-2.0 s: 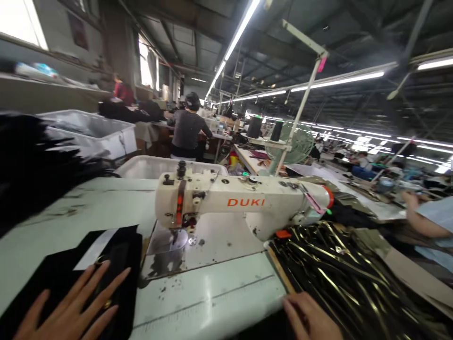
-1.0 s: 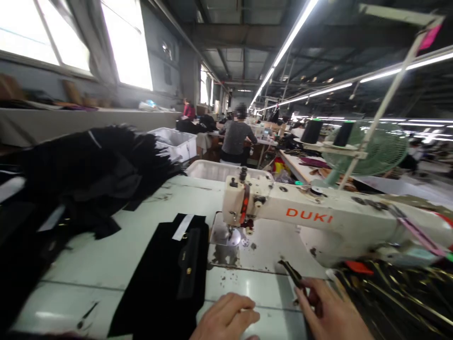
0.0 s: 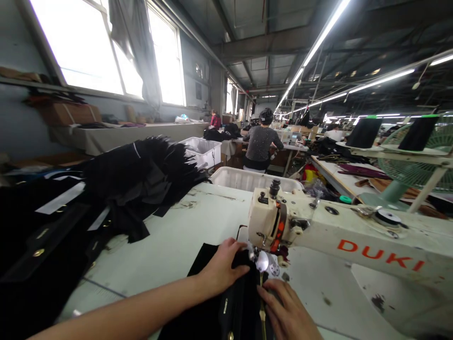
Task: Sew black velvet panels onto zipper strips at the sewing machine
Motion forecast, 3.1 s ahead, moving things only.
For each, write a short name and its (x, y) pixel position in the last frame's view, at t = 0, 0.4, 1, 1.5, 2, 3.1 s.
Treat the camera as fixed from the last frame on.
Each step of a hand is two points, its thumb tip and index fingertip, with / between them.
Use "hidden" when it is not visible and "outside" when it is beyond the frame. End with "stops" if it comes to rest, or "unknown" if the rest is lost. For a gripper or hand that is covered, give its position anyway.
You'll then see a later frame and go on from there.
black velvet panel with leather flap and white label: (216, 304) (219, 300) (218, 295) (224, 283) (223, 282) hidden
black zipper strip with gold teeth: (263, 316) (258, 314) (257, 310) (259, 299) (259, 297) outside
left hand: (243, 269)/(246, 249) (239, 312)/(257, 281) (239, 311)/(258, 280) (243, 294)/(260, 267) (243, 291)/(261, 267) unknown
right hand: (272, 305)/(256, 289) (269, 306)/(253, 292) (268, 305)/(255, 289) (265, 290)/(258, 272) (265, 289)/(257, 271) outside

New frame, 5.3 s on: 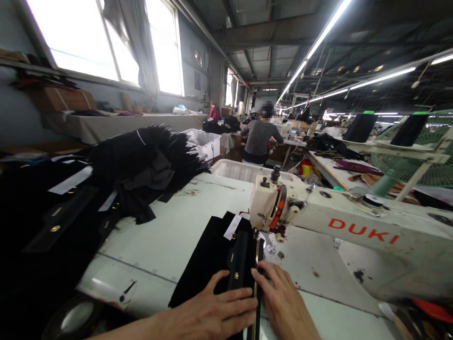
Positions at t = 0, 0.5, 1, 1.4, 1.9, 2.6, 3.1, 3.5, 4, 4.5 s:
black velvet panel with leather flap and white label: (218, 267) (222, 253) (225, 240) (225, 244) (227, 248) (223, 246) (227, 229) (230, 219) (231, 214) (230, 214)
black zipper strip with gold teeth: (256, 288) (256, 270) (258, 256) (257, 264) (258, 277) (257, 271) (256, 253) (257, 240) stops
right hand: (276, 286)/(254, 269) (272, 268)/(251, 253) (269, 253)/(265, 246) (271, 246)/(265, 249) (269, 243)/(267, 242) (273, 259)/(259, 247) (276, 267)/(257, 252) (273, 263)/(257, 260) (272, 263)/(257, 256) (271, 264)/(256, 252)

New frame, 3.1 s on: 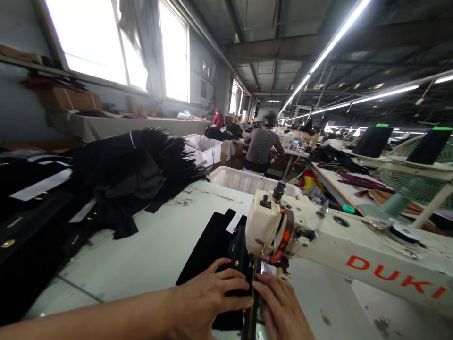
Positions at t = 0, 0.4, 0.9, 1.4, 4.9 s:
black velvet panel with leather flap and white label: (218, 255) (223, 241) (224, 235) (223, 235) hidden
black zipper strip with gold teeth: (252, 288) (254, 271) (255, 265) (254, 267) hidden
left hand: outside/(263, 309) outside/(260, 289) (242, 333)/(259, 283) (242, 327)/(259, 279) outside/(245, 339)
right hand: (276, 307)/(253, 286) (273, 304)/(253, 299) (271, 302)/(252, 290) (270, 302)/(252, 285) unknown

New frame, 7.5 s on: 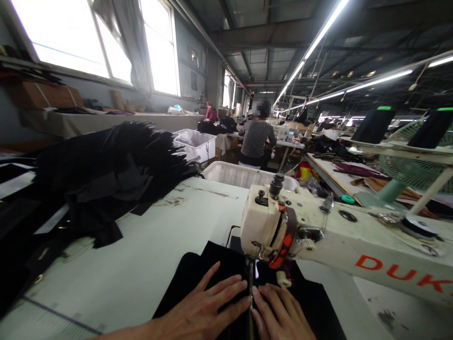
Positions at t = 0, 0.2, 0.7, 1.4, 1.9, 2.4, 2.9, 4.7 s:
black velvet panel with leather flap and white label: (296, 308) (295, 308) (296, 311) (296, 306) (297, 301) (299, 304) outside hidden
black zipper strip with gold teeth: (251, 304) (251, 306) (251, 308) (251, 304) (252, 304) (252, 310) (252, 329) (255, 335)
plain black velvet panel: (205, 297) (205, 297) (204, 300) (205, 296) (209, 290) (209, 297) (191, 321) (194, 326)
left hand: (222, 328)/(258, 303) (220, 327)/(258, 307) (219, 330)/(255, 301) (223, 331)/(257, 298) (227, 329)/(258, 283) (239, 326)/(256, 277) outside outside
right hand: (260, 306)/(252, 290) (264, 307)/(253, 291) (261, 306)/(251, 288) (261, 303)/(251, 286) (263, 293)/(252, 275) (259, 288)/(251, 270) outside unknown

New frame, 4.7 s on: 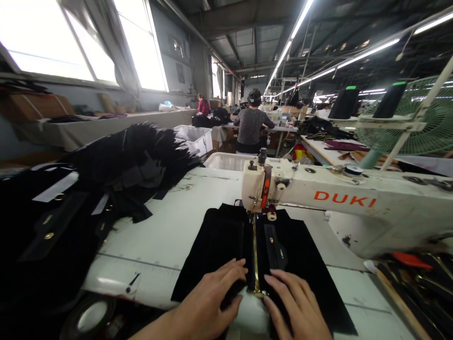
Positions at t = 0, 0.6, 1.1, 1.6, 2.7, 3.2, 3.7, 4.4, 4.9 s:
black velvet panel with leather flap and white label: hidden (292, 265) (293, 268) (294, 267) (288, 258) hidden hidden (285, 223) (286, 224)
black zipper strip with gold teeth: (256, 253) (253, 257) (254, 255) (253, 255) (252, 250) (251, 237) (251, 226) (251, 219) (252, 220)
plain black velvet panel: (216, 253) (214, 254) (214, 253) (214, 253) (213, 250) (217, 237) (220, 227) (224, 213) (224, 212)
left hand: (235, 299)/(249, 283) (230, 299)/(255, 296) (220, 308)/(252, 297) (234, 299)/(253, 299) (240, 310)/(257, 302) unknown

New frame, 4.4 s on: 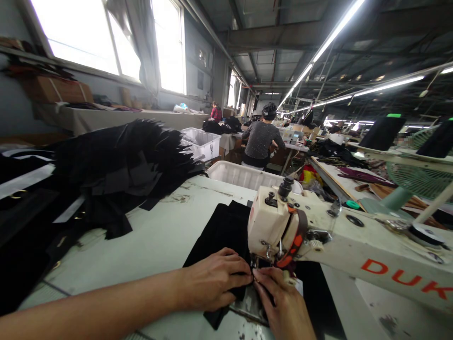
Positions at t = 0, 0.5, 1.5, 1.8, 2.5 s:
left hand: (238, 297)/(257, 288) (238, 295)/(257, 286) (239, 287)/(258, 283) (240, 283)/(258, 278) (241, 289)/(254, 276)
right hand: (261, 284)/(254, 274) (264, 271)/(261, 268) (264, 288)/(254, 274) (264, 286)/(255, 269) (263, 289)/(260, 276)

